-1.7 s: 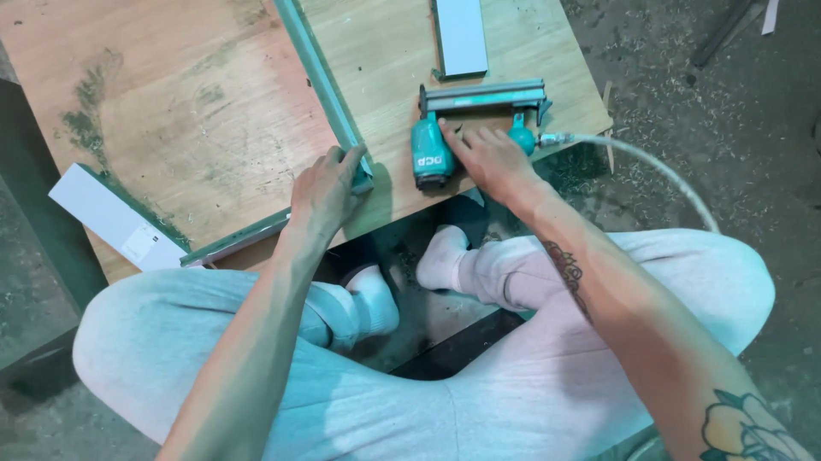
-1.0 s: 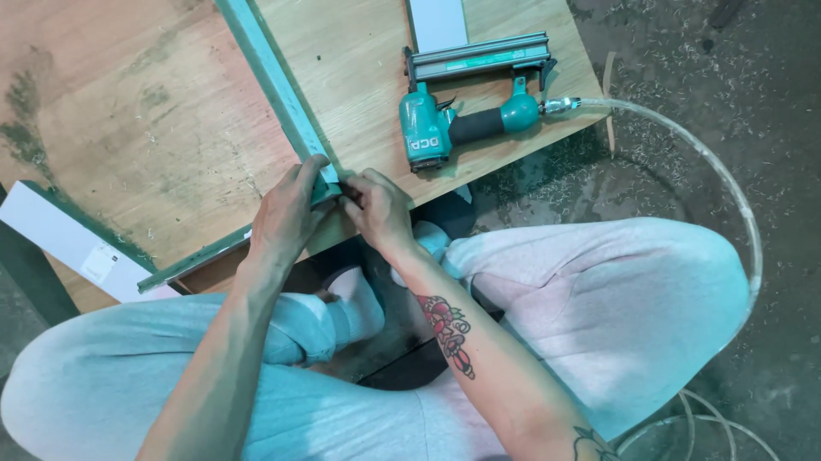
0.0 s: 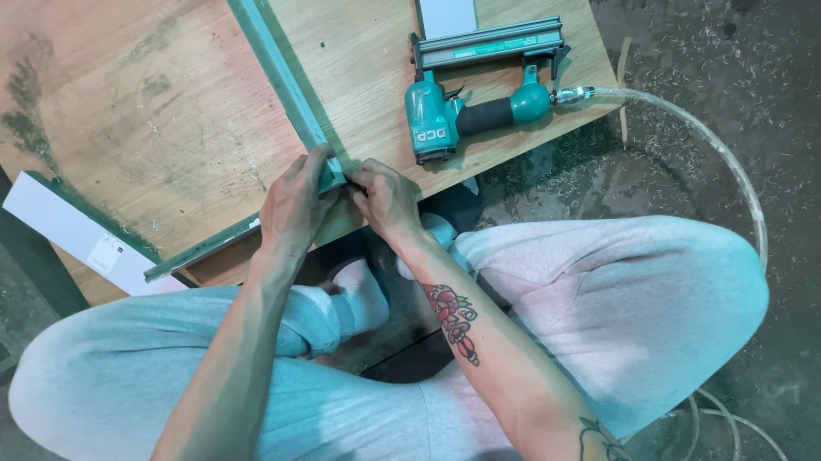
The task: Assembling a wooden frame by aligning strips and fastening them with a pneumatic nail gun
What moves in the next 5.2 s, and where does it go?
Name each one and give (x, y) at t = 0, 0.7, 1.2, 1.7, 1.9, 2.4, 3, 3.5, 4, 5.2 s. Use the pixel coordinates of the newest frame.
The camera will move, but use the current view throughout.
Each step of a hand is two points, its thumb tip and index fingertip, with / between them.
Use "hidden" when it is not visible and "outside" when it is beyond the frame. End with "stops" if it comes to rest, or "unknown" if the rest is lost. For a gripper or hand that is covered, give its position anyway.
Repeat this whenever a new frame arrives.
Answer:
teal pneumatic nail gun: (477, 97) (477, 97) (477, 97) (477, 97) (477, 97) (477, 97) (477, 97) (477, 97) (477, 97) (423, 210)
long green-edged wooden strip: (283, 79) (277, 83) (281, 84) (278, 86) (282, 86) (282, 82) (284, 84) (284, 87) (289, 90) (313, 100)
short green-edged wooden strip: (240, 230) (238, 233) (241, 234) (240, 235) (242, 234) (241, 231) (241, 230) (242, 230) (244, 229) (255, 223)
left hand: (334, 196)/(331, 152) (333, 196)/(326, 157) (331, 198)/(321, 136) (329, 199)/(308, 126) (335, 188)/(308, 126) (336, 186)/(308, 125) (336, 190)/(310, 125) (334, 185)/(310, 126) (343, 184)/(313, 124) (347, 166)/(323, 115)
right hand: (349, 193)/(349, 182) (353, 189)/(351, 185) (352, 190)/(354, 183) (347, 191)/(348, 176) (349, 191)/(349, 175) (346, 190)/(346, 173) (348, 185)/(348, 176) (347, 190)/(344, 175) (415, 131)/(407, 105) (435, 224)/(428, 220)

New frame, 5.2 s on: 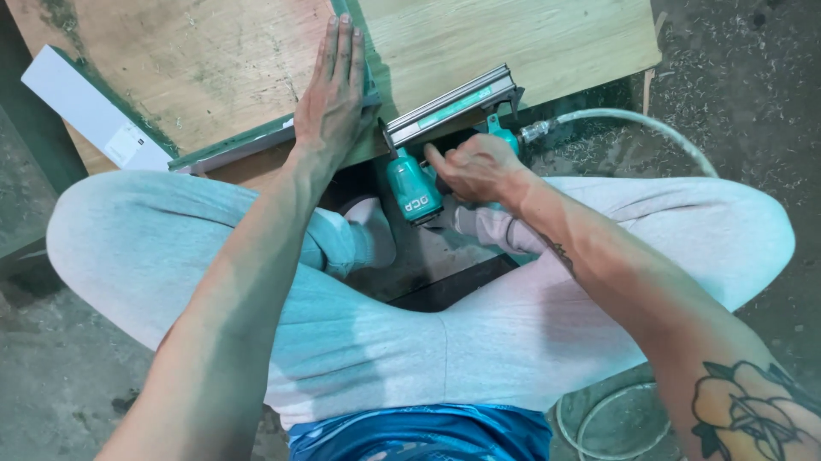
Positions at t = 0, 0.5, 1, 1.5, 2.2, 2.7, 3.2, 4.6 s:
left hand: (368, 95)/(357, 31) (361, 96)/(355, 30) (362, 99)/(355, 31) (357, 95)/(355, 32) (350, 85)/(352, 31) stops
right hand: (448, 163)/(443, 157) (442, 154)/(438, 147) (440, 155)/(439, 155) (441, 154)/(441, 152) (440, 157)/(431, 143) (437, 150)/(425, 131) stops

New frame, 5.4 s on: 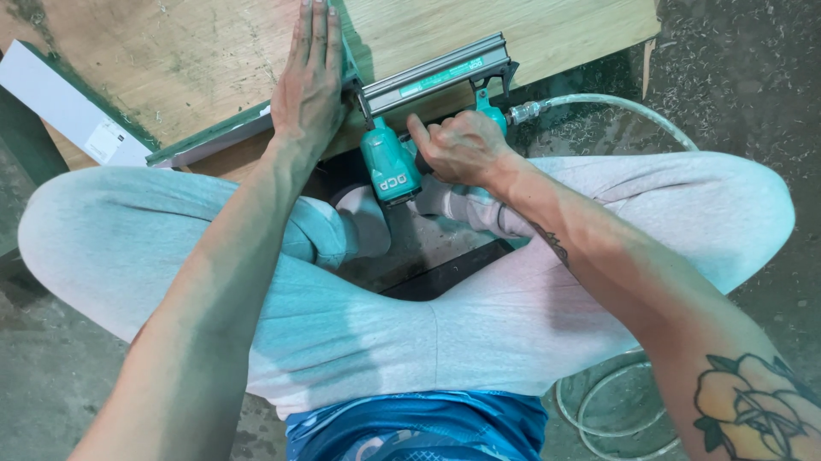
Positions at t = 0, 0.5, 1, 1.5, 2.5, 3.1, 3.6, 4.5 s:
teal pneumatic nail gun: (427, 115) (425, 116) (426, 114) (428, 117) (520, 13) outside stops
long green-edged wooden strip: (339, 20) (339, 22) (341, 27) (339, 25) outside outside outside outside
short green-edged wooden strip: (250, 125) (249, 126) (249, 124) (247, 126) (312, 131) (356, 99) stops
long white-faced wooden strip with label: (76, 109) (76, 109) (76, 109) (76, 109) (76, 109) (76, 109) (86, 112) (85, 8)
left hand: (330, 71)/(333, 10) (330, 73)/(332, 9) (330, 70)/(334, 10) (329, 72)/(330, 10) (291, 142)/(303, 133) outside (181, 175)/(108, 151) (91, 61)/(76, 1)
right hand: (428, 131)/(424, 122) (428, 135)/(418, 118) (429, 132)/(421, 120) (429, 136)/(429, 132) (534, 60)/outside (400, 22)/outside (400, 19)/(419, 15) (411, 18)/(431, 19)

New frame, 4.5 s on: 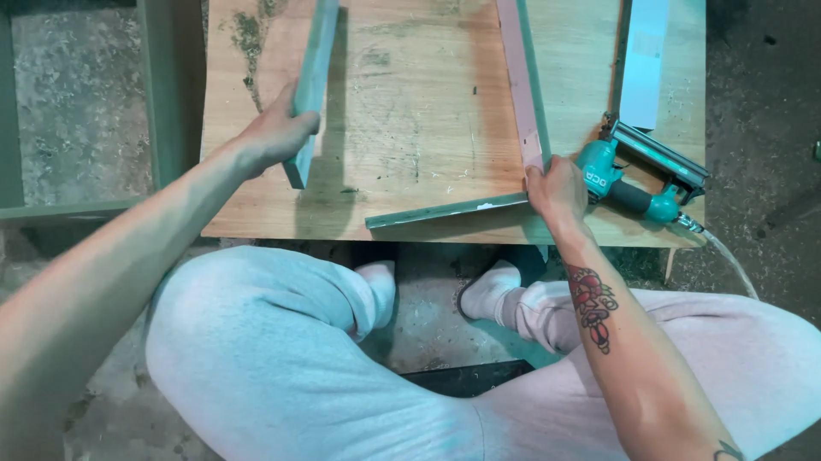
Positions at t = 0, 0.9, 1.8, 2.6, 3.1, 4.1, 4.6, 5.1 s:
long green-edged wooden strip: (522, 77) (532, 91) (539, 68) (542, 63) (536, 49) (538, 53) stops
short green-edged wooden strip: (458, 210) (451, 201) (511, 147) (509, 135) (510, 136) (508, 130) stops
long white-faced wooden strip with label: (314, 83) (366, 87) (358, 97) (346, 111) (347, 111) (347, 107) stops
left hand: (309, 122)/(310, 77) (378, 149)/(359, 89) (409, 185)/(415, 166) (427, 202)/(425, 185) (427, 201)/(426, 187) (428, 197)/(426, 183) (418, 190)/(425, 184) (421, 195)/(423, 182)
right hand: (534, 169)/(545, 174) (432, 201)/(437, 156) (478, 169)/(478, 168) (461, 167)/(499, 152) (466, 170)/(493, 158) stops

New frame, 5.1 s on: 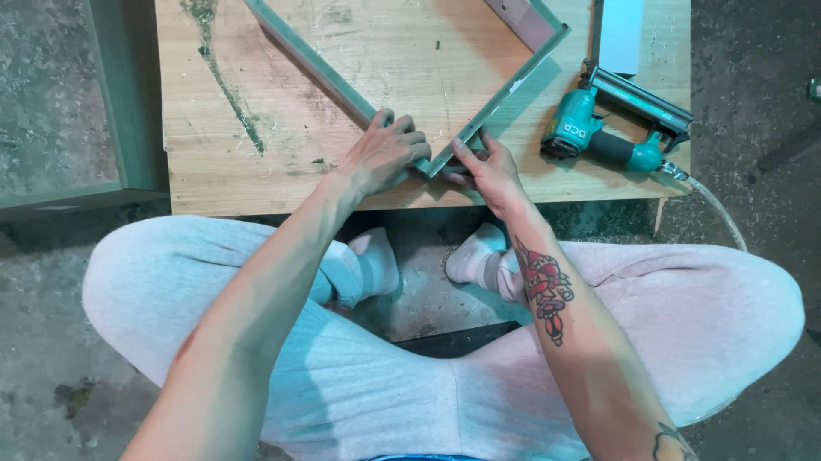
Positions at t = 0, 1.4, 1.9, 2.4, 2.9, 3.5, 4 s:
left hand: (413, 172)/(415, 158) (409, 164)/(414, 159) (413, 162)/(419, 155) (407, 163)/(421, 150) (408, 162)/(421, 151) (409, 156)/(420, 152) (409, 165)/(416, 152)

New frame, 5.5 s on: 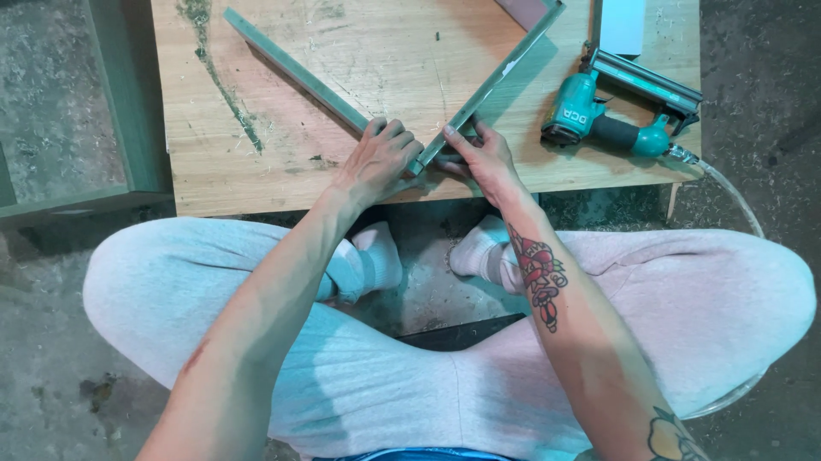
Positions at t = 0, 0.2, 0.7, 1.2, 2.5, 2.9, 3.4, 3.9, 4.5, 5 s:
left hand: (421, 179)/(410, 155) (420, 176)/(410, 155) (400, 155)/(400, 150) (404, 158)/(407, 147) (403, 147)/(406, 145) (402, 146)/(406, 146) (401, 144)/(408, 144) (407, 145)/(411, 144) (403, 141)/(409, 141) (409, 148)/(412, 135)
right hand: (444, 128)/(467, 120) (443, 128)/(469, 123) (438, 138)/(458, 135) (435, 132)/(456, 125) (426, 166)/(440, 139) (425, 167)/(446, 131) (425, 169)/(451, 132) (426, 167)/(451, 129) (459, 170)/(461, 143) (570, 164)/(593, 72)

